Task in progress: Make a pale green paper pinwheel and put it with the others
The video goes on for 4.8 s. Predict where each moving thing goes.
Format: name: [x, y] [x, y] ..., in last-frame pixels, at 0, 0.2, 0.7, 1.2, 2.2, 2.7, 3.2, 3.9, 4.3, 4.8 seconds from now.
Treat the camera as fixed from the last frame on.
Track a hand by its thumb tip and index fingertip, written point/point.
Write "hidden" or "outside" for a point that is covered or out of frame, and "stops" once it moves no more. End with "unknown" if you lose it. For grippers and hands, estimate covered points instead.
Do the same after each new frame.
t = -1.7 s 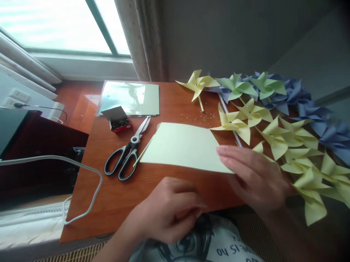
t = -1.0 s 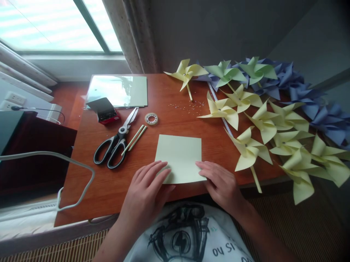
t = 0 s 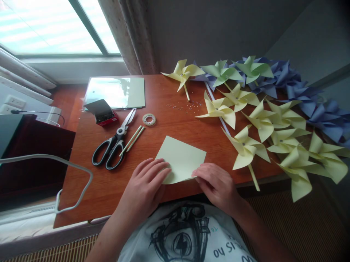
pale green square paper sheet: [179, 159] [181, 159] [173, 155] [179, 152] [174, 156] [174, 159] [183, 172] [181, 173] stops
left hand: [163, 181]/[172, 171] [168, 180]/[175, 169] [180, 195]/[189, 175] [193, 192]/[192, 169] [197, 185]/[190, 162] [196, 184]/[191, 161] [178, 159]/[179, 159] [180, 160]/[178, 162] stops
right hand: [199, 177]/[193, 177] [199, 176]/[191, 169] [188, 156]/[189, 140] [196, 146]/[190, 134] [184, 147]/[174, 139] [186, 148]/[182, 146] [185, 156]/[183, 158] [183, 156]/[182, 159] stops

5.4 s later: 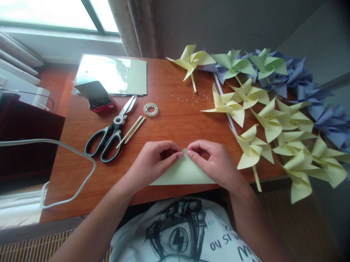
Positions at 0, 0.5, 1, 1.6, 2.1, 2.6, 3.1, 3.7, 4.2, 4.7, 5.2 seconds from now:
pale green square paper sheet: [184, 171] [185, 171] [185, 171] [189, 151] [176, 147] [175, 147] [174, 146] [177, 145] [179, 146] [179, 147] [174, 150]
left hand: [184, 155]/[181, 159] [184, 155]/[182, 159] [184, 155]/[182, 159] [185, 156]/[187, 144] [190, 174]/[191, 156] [205, 197]/[191, 158] [202, 198]/[189, 161] [204, 204]/[189, 160] [202, 202]/[190, 159] [191, 196]/[186, 162] [150, 201]/[141, 167]
right hand: [188, 152]/[186, 155] [187, 151]/[187, 155] [187, 152]/[187, 155] [184, 134]/[181, 136] [182, 130]/[180, 133] [181, 130]/[182, 133] [184, 148]/[184, 153] [192, 158]/[191, 159] [217, 162]/[211, 161] [204, 177]/[195, 160] [200, 178]/[192, 162]

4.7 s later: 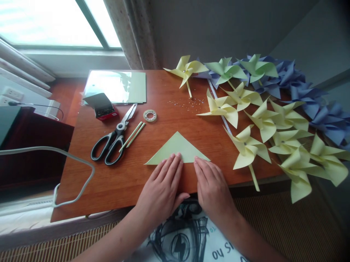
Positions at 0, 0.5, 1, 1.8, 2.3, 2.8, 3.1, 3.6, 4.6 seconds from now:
pale green square paper sheet: [177, 149] [172, 153] [179, 149] [181, 154] [179, 156] [179, 159] [177, 153] [178, 153] [172, 152]
left hand: [189, 196]/[184, 163] [151, 200]/[142, 168] [175, 192]/[171, 165] [169, 175]/[173, 156] [160, 183]/[168, 181] [156, 172]/[162, 168] [154, 170]/[159, 169] [166, 175]/[173, 157] [198, 184]/[188, 159]
right hand: [202, 177]/[193, 162] [197, 179]/[189, 163] [200, 162]/[198, 148] [192, 173]/[182, 169] [182, 176]/[171, 169] [190, 212]/[180, 167] [195, 165]/[186, 156] [190, 159]/[185, 144] [180, 140]/[179, 136]

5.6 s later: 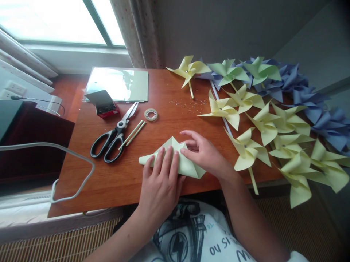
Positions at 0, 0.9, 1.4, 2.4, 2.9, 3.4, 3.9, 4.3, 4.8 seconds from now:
pale green square paper sheet: [175, 158] [182, 173] [181, 176] [182, 175] [182, 176] [182, 176] [183, 176] [182, 175] [182, 170]
left hand: [183, 174]/[179, 154] [181, 159]/[179, 161] [181, 158]/[178, 164] [180, 158]/[178, 164] [181, 159]/[178, 164] [181, 159]/[178, 164] [181, 159]/[178, 164] [180, 159]/[179, 163] [179, 156]/[178, 159]
right hand: [180, 150]/[179, 135] [184, 156]/[183, 156] [182, 156]/[183, 159] [183, 155]/[183, 158] [183, 155]/[182, 158] [183, 155]/[182, 158] [183, 155]/[183, 158] [183, 155]/[183, 158] [183, 152]/[182, 155]

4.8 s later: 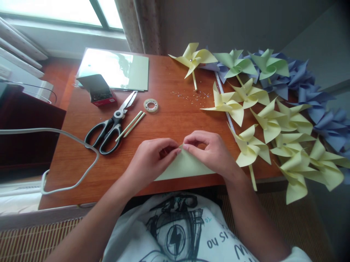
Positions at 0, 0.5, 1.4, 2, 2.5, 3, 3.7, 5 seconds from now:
pale green square paper sheet: [183, 165] [178, 145] [177, 145] [178, 145] [177, 143] [180, 144] stops
left hand: [180, 150]/[178, 153] [194, 177]/[191, 155] [199, 187]/[189, 153] [202, 204]/[195, 157] [200, 196]/[190, 156] [200, 197]/[196, 157] [163, 195]/[158, 156] [185, 183]/[185, 159]
right hand: [185, 146]/[183, 149] [185, 128]/[182, 130] [184, 127]/[182, 130] [182, 129]/[182, 132] [193, 152]/[188, 140] [219, 163]/[208, 147] [200, 173]/[189, 156] [201, 155]/[197, 148]

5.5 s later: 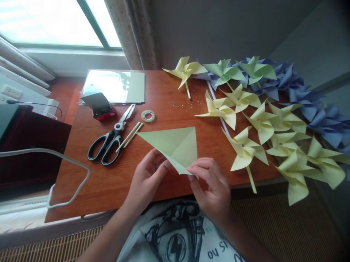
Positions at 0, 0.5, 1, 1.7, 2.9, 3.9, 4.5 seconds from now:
pale green square paper sheet: [176, 146] [183, 154] [186, 147] [183, 152] [183, 160] [189, 157] [188, 156]
left hand: [172, 161]/[173, 150] [180, 158]/[178, 156] [181, 150]/[179, 153] [178, 146]/[178, 153] [184, 158]/[184, 158] [182, 152]/[180, 153] [180, 149]/[177, 151]
right hand: [194, 175]/[187, 173] [199, 155]/[204, 137] [191, 149]/[192, 144] [192, 151]/[189, 148] [186, 154]/[185, 152] [191, 146]/[193, 147] [194, 144]/[194, 142]

